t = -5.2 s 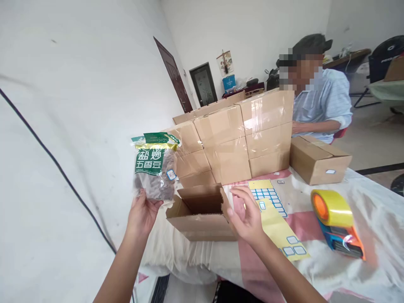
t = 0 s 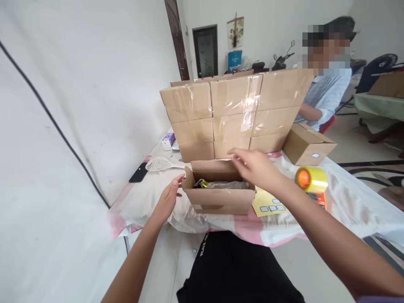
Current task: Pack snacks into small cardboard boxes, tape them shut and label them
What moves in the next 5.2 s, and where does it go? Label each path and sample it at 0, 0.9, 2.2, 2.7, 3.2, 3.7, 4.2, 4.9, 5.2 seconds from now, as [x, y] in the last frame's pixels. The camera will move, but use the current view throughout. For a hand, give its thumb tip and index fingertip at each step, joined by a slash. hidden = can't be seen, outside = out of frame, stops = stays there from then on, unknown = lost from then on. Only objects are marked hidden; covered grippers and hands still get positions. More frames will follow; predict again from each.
orange and blue tape dispenser with yellow tape: [312, 185] [312, 185] [308, 191] [304, 192] [299, 203] [298, 203] [309, 206] [327, 227] [320, 229]
left hand: [178, 181]/[187, 179] [209, 188]/[209, 184] [227, 199]/[224, 187] [225, 187]/[221, 173] [260, 206]/[262, 199] [287, 217]/[279, 221] [295, 239]/[284, 240] [301, 251]/[295, 257] [300, 253]/[284, 239]
right hand: [234, 163]/[226, 161] [245, 179]/[241, 178] [309, 186]/[306, 184] [304, 186]/[301, 184] [308, 199]/[294, 189] [313, 204]/[296, 207] [347, 196]/[316, 200] [383, 222]/[360, 224] [371, 221]/[324, 205]

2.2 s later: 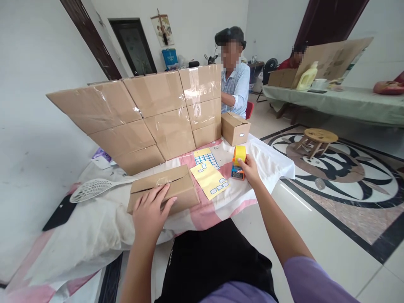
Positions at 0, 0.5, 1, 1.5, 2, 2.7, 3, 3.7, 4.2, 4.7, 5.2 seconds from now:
small cardboard box: [164, 190] [162, 185] [154, 187] stops
orange and blue tape dispenser with yellow tape: [239, 162] [238, 164] [227, 174] [226, 175] [230, 174] [244, 185] [240, 188] [237, 191] [238, 195] [237, 195] [237, 192]
left hand: [173, 196]/[169, 184] [169, 185]/[163, 172] [201, 189]/[203, 183] [218, 189]/[218, 195] [226, 205]/[224, 208] [230, 212]/[231, 218] [231, 214]/[226, 207] [226, 212]/[223, 221] [229, 218]/[226, 224] [229, 220]/[224, 227] [226, 215]/[226, 224]
right hand: [238, 159]/[238, 157] [236, 159]/[236, 158] [230, 169]/[223, 165] [233, 172]/[226, 178] [246, 158]/[234, 168] [267, 168]/[259, 174] [261, 170]/[241, 169] [246, 174]/[237, 174] stops

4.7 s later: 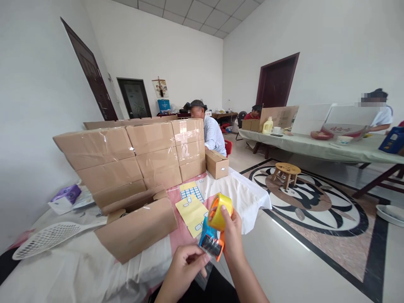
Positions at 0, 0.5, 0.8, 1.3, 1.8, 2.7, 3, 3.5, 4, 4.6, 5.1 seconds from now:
small cardboard box: [137, 227] [137, 227] [137, 227] [137, 227] [137, 227] [137, 227] [137, 227] [137, 227] [137, 227] [137, 227] [142, 220]
orange and blue tape dispenser with yellow tape: [216, 225] [216, 222] [216, 221] [216, 221] [213, 223] [212, 225] [211, 225] [213, 222] [216, 191] [216, 188] [216, 188]
strip of clear tape: hidden hidden hidden hidden hidden [201, 264] [201, 265] [202, 261] [178, 240] [159, 239] [164, 220]
left hand: [210, 253]/[207, 266] [208, 249]/[209, 260] [210, 250]/[212, 257] [213, 249]/[213, 255] [211, 252]/[211, 254] [203, 244]/[206, 264] [204, 245]/[209, 263] [202, 244]/[202, 267] [176, 236]/[181, 231] [160, 240]/[159, 237] [131, 211]/[128, 193]
right hand: [222, 205]/[216, 207] [222, 203]/[218, 205] [222, 202]/[217, 206] [221, 201]/[216, 207] [218, 202]/[213, 207] [215, 204]/[210, 209] [215, 204]/[209, 209] [219, 201]/[214, 207] [209, 183]/[214, 183] [162, 243]/[165, 250] [167, 213]/[169, 219]

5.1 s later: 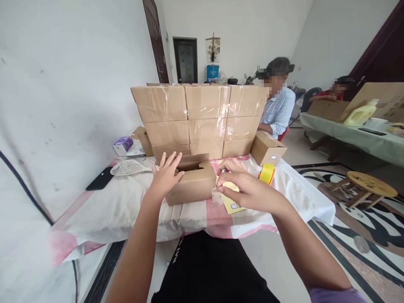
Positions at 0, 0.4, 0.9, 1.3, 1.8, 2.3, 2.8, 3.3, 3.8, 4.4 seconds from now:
strip of clear tape: [218, 192] [188, 167] [187, 158] [185, 170] stops
small blue-edged white label: hidden hidden hidden hidden hidden hidden hidden [229, 180] [233, 185] [228, 194]
left hand: [182, 170]/[180, 153] [180, 174]/[185, 171] [179, 175]/[181, 165] [175, 175]/[178, 163] [175, 181]/[184, 180] [193, 184]/[195, 176] [192, 184]/[194, 174] [227, 189]/[230, 183] [232, 189]/[235, 185] [225, 194]/[225, 192]
right hand: [221, 187]/[223, 193] [191, 168]/[192, 169] [186, 152]/[190, 157] [185, 169]/[188, 170] [198, 147]/[202, 148] [232, 173]/[229, 172] [231, 173]/[229, 174] [232, 176]/[231, 179] [235, 185]/[233, 187] [231, 200]/[233, 199]

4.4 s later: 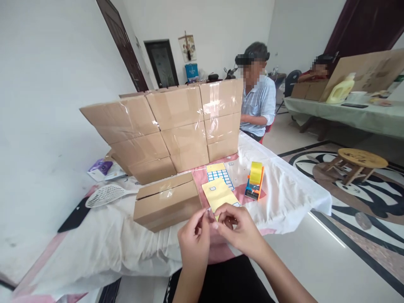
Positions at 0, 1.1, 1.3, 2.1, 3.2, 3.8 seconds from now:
small blue-edged white label: [211, 215] [198, 208] [198, 209] [203, 209] [199, 192] [193, 197]
small blue-edged white label: hidden [204, 207] [213, 194] [219, 186] stops
left hand: [206, 215]/[208, 211] [195, 209]/[197, 210] [194, 210]/[197, 210] [200, 219]/[203, 210] [162, 203]/[163, 193] [157, 206]/[158, 197]
right hand: [212, 223]/[216, 221] [206, 209]/[207, 218] [215, 191]/[218, 200] [207, 208]/[212, 219] [206, 192]/[202, 194] [205, 193]/[203, 179]

